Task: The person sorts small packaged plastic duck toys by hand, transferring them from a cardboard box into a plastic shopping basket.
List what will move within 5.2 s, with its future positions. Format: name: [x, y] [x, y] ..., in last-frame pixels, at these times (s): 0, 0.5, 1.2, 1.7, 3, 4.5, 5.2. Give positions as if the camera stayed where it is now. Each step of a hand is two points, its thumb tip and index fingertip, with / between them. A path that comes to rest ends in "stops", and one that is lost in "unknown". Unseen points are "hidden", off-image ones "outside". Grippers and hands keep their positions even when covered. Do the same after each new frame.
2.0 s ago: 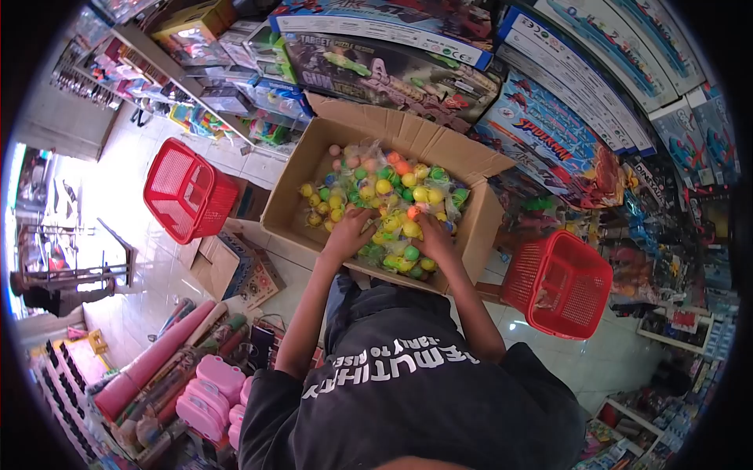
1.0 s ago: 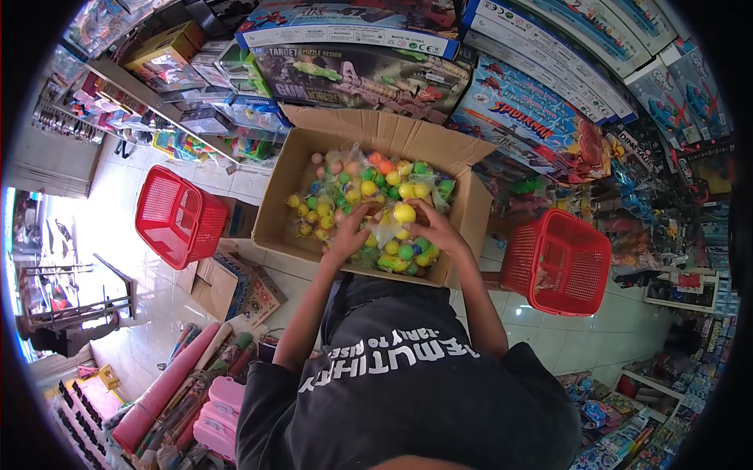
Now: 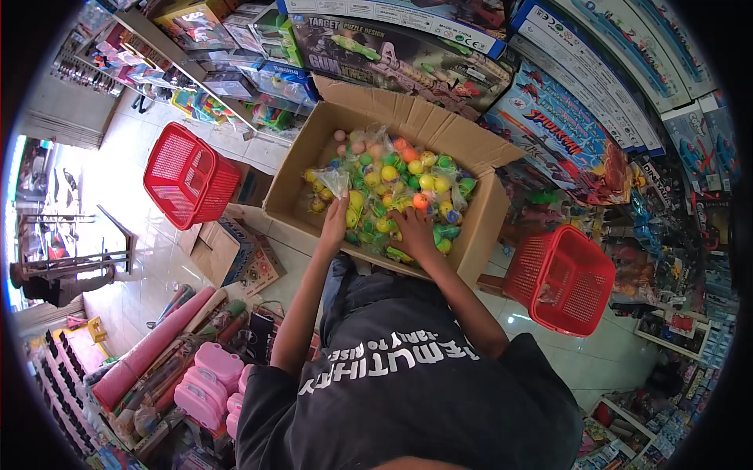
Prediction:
bagged yellow duck toy: [351, 206] [352, 206] [353, 218] [396, 248] [538, 298] [560, 248] [544, 244]
bagged yellow duck toy: hidden [395, 220] [374, 232] [415, 267] [559, 325] [554, 259] [558, 251]
left hand: [345, 193]/[355, 198] [348, 195]/[355, 198] [354, 215]/[353, 202] [406, 268]/[412, 252] [544, 288]/[543, 287] [566, 259]/[565, 252] [544, 269]/[549, 254]
right hand: [394, 240]/[393, 217] [397, 233]/[398, 216] [385, 234]/[387, 220] [424, 274]/[428, 267] [561, 330]/[558, 328] [548, 270]/[552, 255] [556, 263]/[558, 252]

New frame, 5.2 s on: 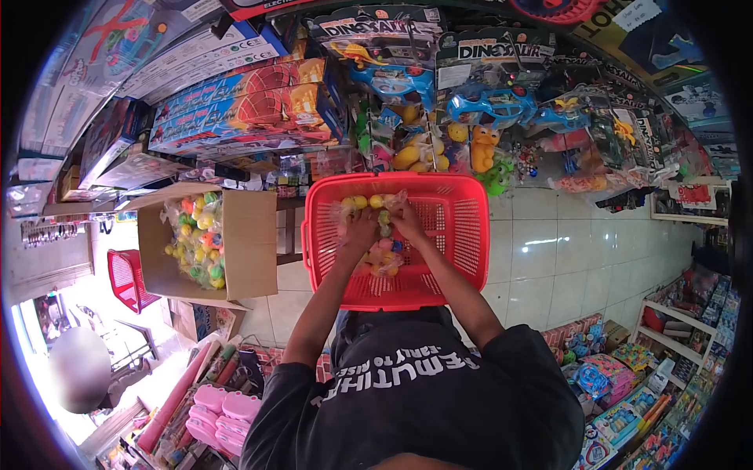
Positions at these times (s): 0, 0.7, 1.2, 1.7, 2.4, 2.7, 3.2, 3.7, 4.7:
bagged yellow duck toy: hidden hidden hidden hidden hidden hidden hidden [186, 279] [179, 260]
bagged yellow duck toy with blue base: hidden hidden hidden hidden hidden hidden hidden [198, 230] [182, 244]
left hand: [376, 231]/[377, 210] [375, 233]/[369, 212] [370, 247]/[369, 229] [318, 324]/[327, 325] [299, 339]/[301, 337] [299, 340]/[302, 336] [236, 332]/[235, 327] [180, 286]/[178, 282] [186, 266]/[172, 246]
right hand: [388, 217]/[390, 200] [391, 214]/[391, 196] [400, 222]/[398, 209] [354, 289]/[355, 284] [345, 295]/[346, 293] [327, 307]/[331, 304] [250, 319]/[256, 317] [205, 239]/[198, 230] [186, 250]/[183, 234]

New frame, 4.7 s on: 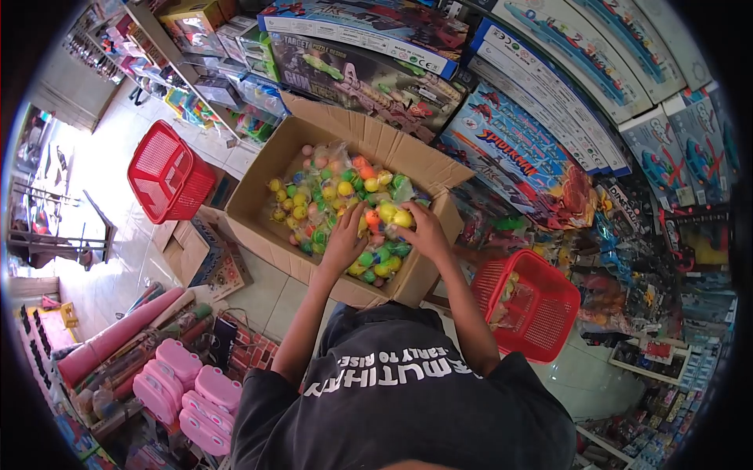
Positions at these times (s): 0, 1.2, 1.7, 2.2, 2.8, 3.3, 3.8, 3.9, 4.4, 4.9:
bagged yellow duck toy: [356, 223] [330, 233] [323, 230] [372, 251] [440, 280] [521, 308] [535, 314] [533, 311] [522, 305] [523, 307]
bagged orange duck toy: [372, 219] [374, 227] [380, 231] [390, 257] [454, 288] [531, 318] [548, 330] [540, 332] [511, 322] [504, 326]
left hand: [365, 237]/[366, 205] [334, 231]/[336, 222] [331, 230]/[336, 222] [384, 259]/[383, 239] [452, 279]/[452, 274] [531, 310]/[527, 303] [540, 320]/[542, 310] [537, 317]/[538, 307] [527, 311]/[527, 300] [527, 314]/[527, 304]
right hand: [398, 225]/[405, 207] [374, 240]/[381, 216] [381, 238]/[383, 219] [391, 266]/[389, 247] [461, 306]/[471, 286] [538, 330]/[541, 322] [554, 330]/[552, 325] [548, 328]/[547, 325] [513, 325]/[511, 330] [507, 334]/[506, 326]

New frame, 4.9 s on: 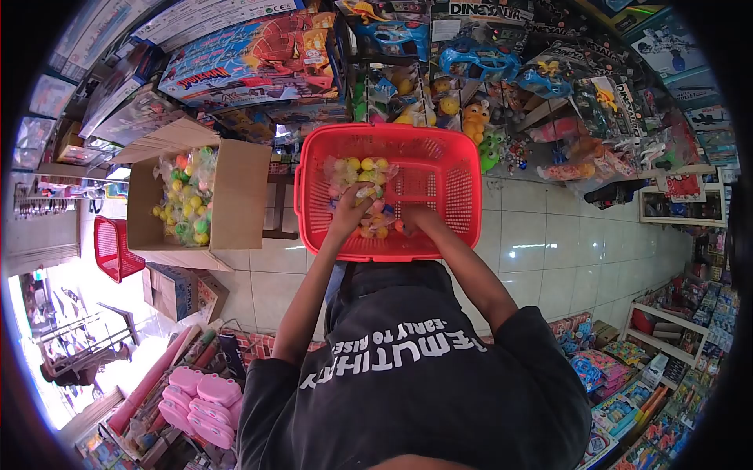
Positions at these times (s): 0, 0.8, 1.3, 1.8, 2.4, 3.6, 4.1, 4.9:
bagged yellow duck toy: [367, 193] [378, 191] [400, 190] [413, 202] [399, 218] stops
left hand: [373, 198]/[372, 186] [384, 197]/[381, 182] [404, 200]/[399, 181] [395, 189]/[398, 195] [387, 222]/[385, 219] [384, 223]/[398, 214] [386, 207]/[393, 195] [347, 281]/[345, 276]
right hand: [410, 233]/[407, 224] [404, 236]/[403, 234] [408, 203]/[408, 183] [422, 207]/[421, 193] [417, 221]/[413, 216] [411, 225]/[410, 216] [415, 224]/[420, 219] [408, 282]/[411, 285]

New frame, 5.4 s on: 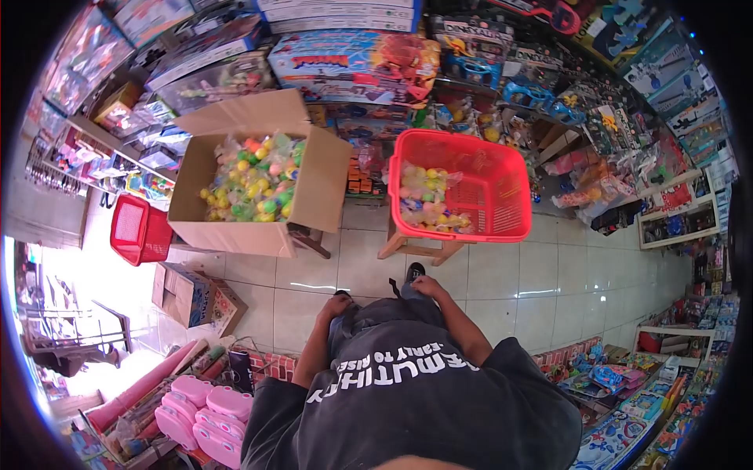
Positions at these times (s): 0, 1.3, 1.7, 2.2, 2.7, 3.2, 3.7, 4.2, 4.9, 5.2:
bagged green duck toy: hidden [252, 200] [270, 201] [251, 182] [242, 188] [240, 179] [246, 187] [280, 198] [409, 247] [439, 240]
bagged yellow duck toy: hidden hidden hidden hidden [293, 193] [261, 181] [252, 185] [281, 194] [418, 258] [448, 255]
left hand: [352, 299]/[351, 298] [246, 207]/[243, 196] [275, 212]/[271, 195] [240, 182]/[248, 184] [230, 185]/[243, 182] [237, 183]/[245, 176] [247, 183]/[261, 176] [285, 190]/[297, 186] [418, 252]/[420, 240] [442, 239]/[445, 234]
right hand: [409, 286]/[412, 285] [266, 201]/[268, 194] [289, 205]/[287, 194] [282, 202]/[284, 194] [288, 205]/[290, 196] [259, 190]/[264, 176] [252, 187]/[260, 176] [275, 208]/[287, 192] [429, 268]/[433, 266] [456, 265]/[457, 262]

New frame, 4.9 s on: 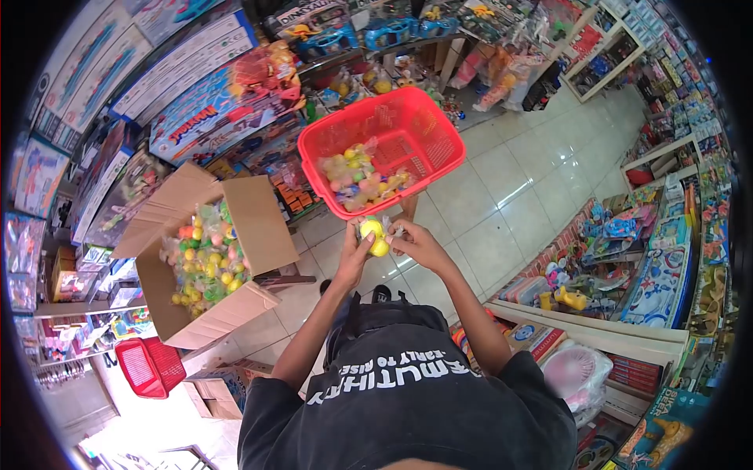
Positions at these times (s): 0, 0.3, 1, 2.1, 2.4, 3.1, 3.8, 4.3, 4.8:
bagged green duck toy: [361, 233] [383, 211] [362, 141] [368, 137] [375, 140] [379, 157] [385, 162] stops
bagged yellow duck toy: [375, 237] [399, 218] [396, 151] [388, 170] stops
left hand: [371, 233]/[368, 220] [385, 208]/[387, 200] [357, 133]/[356, 129] [369, 132]/[360, 128] [379, 135]/[368, 126] [376, 156]/[374, 152] [381, 172]/[378, 158] stops
right hand: [390, 239]/[393, 235] [412, 221]/[412, 218] [403, 149]/[405, 144] [404, 178]/[391, 171] [390, 134]/[379, 130] [386, 155]/[382, 148] [392, 161]/[386, 155] stops

